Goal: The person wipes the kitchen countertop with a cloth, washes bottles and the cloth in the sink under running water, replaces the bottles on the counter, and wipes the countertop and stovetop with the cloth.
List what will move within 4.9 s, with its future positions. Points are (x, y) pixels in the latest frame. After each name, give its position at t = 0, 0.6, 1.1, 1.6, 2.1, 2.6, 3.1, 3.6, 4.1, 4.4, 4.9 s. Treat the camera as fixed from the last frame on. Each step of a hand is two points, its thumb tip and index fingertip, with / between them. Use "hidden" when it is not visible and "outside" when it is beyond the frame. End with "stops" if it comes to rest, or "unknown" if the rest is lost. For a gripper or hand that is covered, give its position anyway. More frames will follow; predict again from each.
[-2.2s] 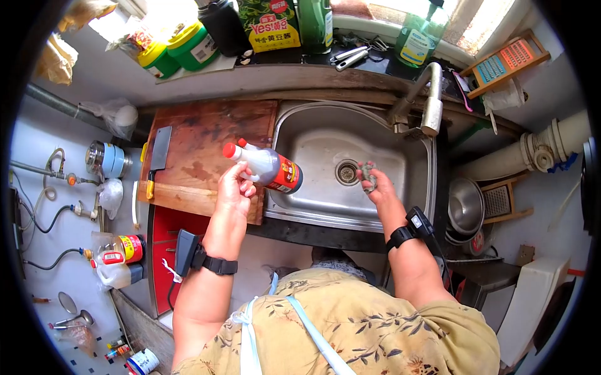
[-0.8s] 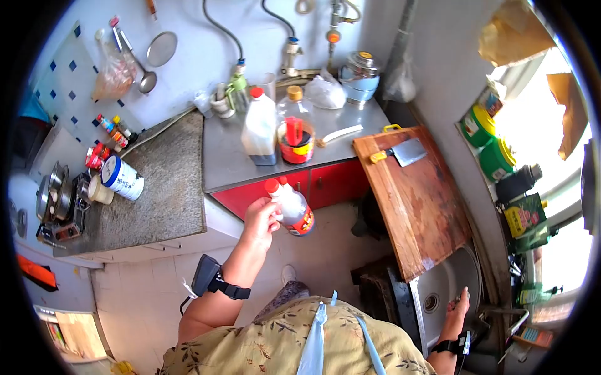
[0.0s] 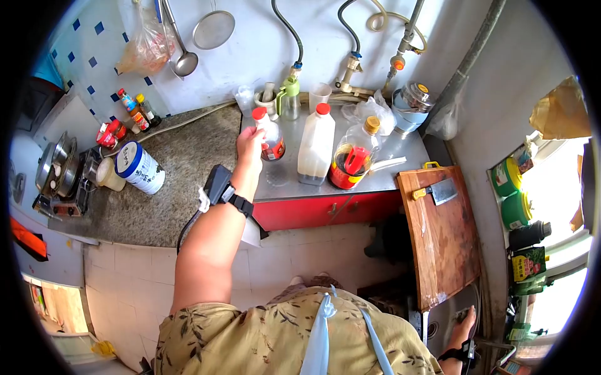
small red-capped sauce jug: (269, 138) (283, 153) (287, 146) stops
gray-green cloth: (461, 315) (438, 243) (274, 233) (176, 207) (164, 226) (221, 134) (200, 148) (196, 178) (192, 174) (173, 148) (143, 209)
white tin with blue-rimmed lid: (141, 169) (141, 169) (141, 169) (141, 169) (141, 169) (126, 146) (150, 129) (198, 98) (207, 101) stops
left hand: (264, 130)/(263, 132) (281, 148)/(273, 145) (194, 230)/(194, 227) (125, 243)/(127, 240) (119, 235)/(122, 233) (114, 160)/(126, 163) (141, 131)/(150, 135) (186, 97)/(193, 99) (149, 154)/(156, 154) (115, 192)/(121, 192) (99, 182)/(102, 183)
right hand: (473, 310)/(472, 307) (450, 228)/(439, 227) (285, 228)/(271, 217) (166, 200)/(163, 191) (159, 236)/(157, 218) (210, 140)/(216, 130) (192, 154)/(195, 145) (185, 181)/(190, 169) (175, 177)/(186, 163) (157, 156)/(167, 145) (134, 215)/(135, 200)

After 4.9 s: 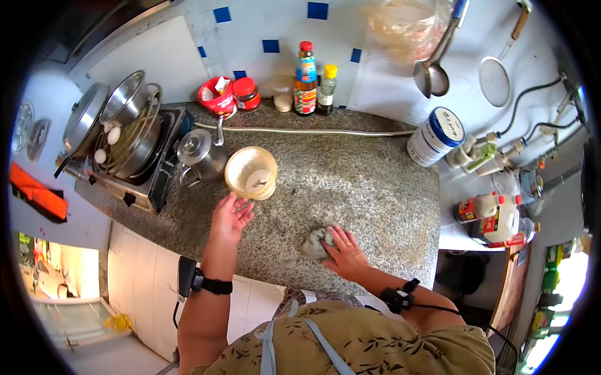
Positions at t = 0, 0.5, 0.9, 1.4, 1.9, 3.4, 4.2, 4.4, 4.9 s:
small red-capped sauce jug: (477, 207) (477, 207) (477, 207) (472, 199) (439, 169) (355, 93) stops
gray-green cloth: (316, 243) (297, 219) (359, 208) (363, 220) stops
large white jug with red cap: (499, 221) (499, 221) (499, 221) (499, 221) (499, 221) (492, 207) (465, 200) (427, 172) (384, 135)
beige plastic tub with spoon: (252, 173) (244, 164) (241, 171) stops
left hand: (233, 194)/(236, 195) (229, 175)/(237, 177) (269, 194)/(280, 202) (317, 212)/(321, 216) (303, 228)/(308, 232) (329, 208)/(332, 212) (328, 224)/(331, 229) (316, 231)/(320, 234) (281, 247)/(286, 249)
right hand: (325, 263)/(326, 240) (308, 242)/(313, 223) (389, 222)/(393, 210) (489, 195)/(489, 200) (466, 163)/(462, 166) (511, 223)/(518, 221) (495, 196)/(496, 195) (459, 166)/(461, 163) (401, 126)/(410, 126)

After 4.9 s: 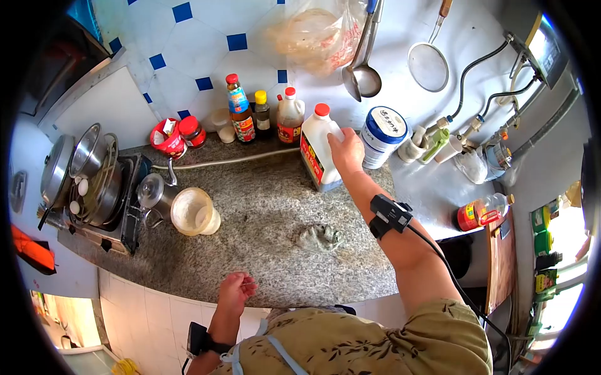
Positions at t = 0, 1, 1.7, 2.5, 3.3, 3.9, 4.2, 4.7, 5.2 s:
gray-green cloth: (319, 238) (319, 238) (319, 238) (319, 238) (318, 243) (313, 234) (313, 229) (313, 225) (307, 221)
clear bottle with gold cap and red handle: (482, 212) (482, 202) (428, 209) (278, 156) (286, 147) stops
steel oil pot with spout: (157, 194) (157, 194) (157, 194) (157, 194) (156, 201) (180, 173) (188, 166) (185, 169) (176, 174)
left hand: (239, 274)/(244, 275) (286, 231)/(290, 234) (258, 255)/(262, 258) (191, 291)/(196, 292) (148, 225)/(146, 222) (169, 194)/(175, 201) (180, 187)/(186, 190) (170, 194)/(177, 197) (164, 194)/(168, 201)
right hand: (329, 137)/(339, 135) (490, 204)/(489, 206) (456, 205)/(453, 209) (285, 151)/(290, 151) (294, 267)/(303, 247) (288, 258)/(297, 236) (289, 255)/(298, 233) (291, 240)/(296, 228) (287, 232)/(291, 218)

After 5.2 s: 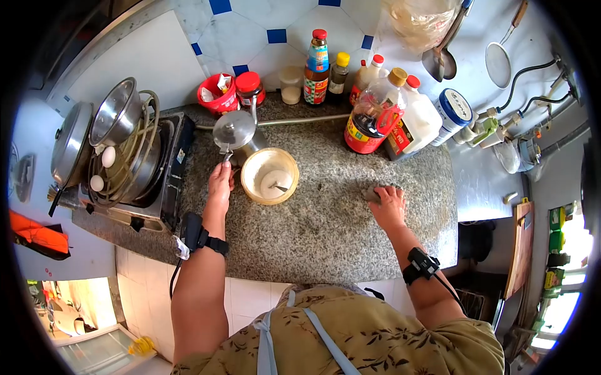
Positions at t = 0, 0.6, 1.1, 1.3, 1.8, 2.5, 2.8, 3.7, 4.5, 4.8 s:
gray-green cloth: (382, 194) (380, 194) (383, 182) (365, 178) (251, 215) (283, 193) (197, 242) (195, 257) (179, 256) (253, 252)
beige plastic tub with spoon: (269, 176) (277, 172) (307, 133) stops
left hand: (228, 160)/(234, 169) (267, 183)/(268, 182) (276, 153)/(275, 152) (265, 202)/(270, 200) (221, 223)/(227, 218) (184, 265)/(189, 262) (161, 285)/(166, 282) (160, 299)/(164, 296) (163, 306)/(167, 303) (183, 288)/(189, 286)
right hand: (373, 206)/(377, 191) (374, 208)/(378, 191) (380, 191)/(388, 173) (360, 186)/(367, 168) (252, 253)/(240, 237) (257, 214)/(269, 195) (188, 276)/(183, 259) (187, 282)/(177, 269) (183, 280)/(167, 273) (254, 281)/(237, 269)

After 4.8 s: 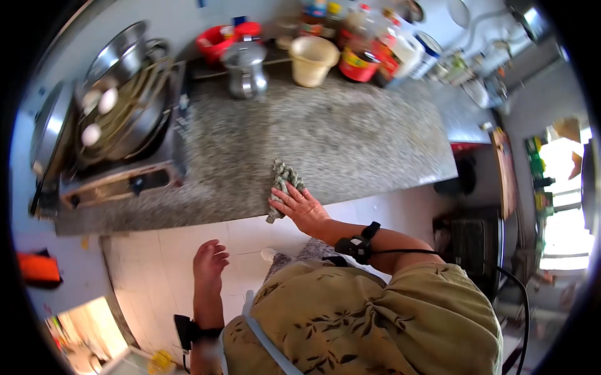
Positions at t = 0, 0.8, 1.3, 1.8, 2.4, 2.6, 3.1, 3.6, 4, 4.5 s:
gray-green cloth: (283, 185) (457, 158) (456, 165) (406, 120) (212, 151) (204, 160) (214, 150) (219, 154) (223, 158) (165, 239)
left hand: (210, 245)/(216, 242) (352, 174)/(353, 174) (327, 211)/(328, 210) (292, 234)/(295, 231) (213, 289)/(216, 284) (201, 296)/(205, 290) (185, 269)/(190, 265) (156, 243)/(161, 242) (146, 239)/(153, 240) (123, 279)/(128, 276)
right hand: (295, 211)/(274, 200) (458, 174)/(450, 159) (456, 171)/(459, 158) (395, 130)/(401, 115) (205, 177)/(197, 160) (197, 189)/(193, 171) (219, 181)/(205, 166) (196, 114)/(195, 98) (211, 191)/(211, 167) (164, 263)/(158, 246)

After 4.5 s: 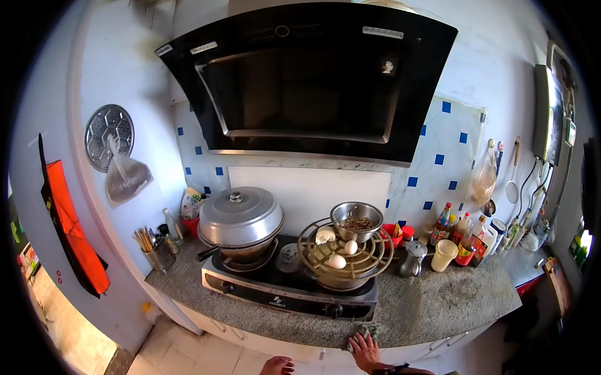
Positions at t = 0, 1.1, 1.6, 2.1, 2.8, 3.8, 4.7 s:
gray-green cloth: (366, 333) (256, 306) (324, 318) (203, 289) (203, 281) (368, 311) (217, 297)
left hand: (287, 359)/(290, 359) (227, 308)/(231, 309) (223, 300)/(227, 302) (181, 293)/(182, 290) (181, 287)/(183, 274) (219, 257)/(206, 247) (197, 266)/(193, 257)
right hand: (352, 351)/(353, 338) (259, 322)/(247, 311) (316, 333)/(315, 316) (197, 305)/(195, 290) (194, 291)/(197, 279) (353, 312)/(365, 309) (199, 304)/(209, 298)

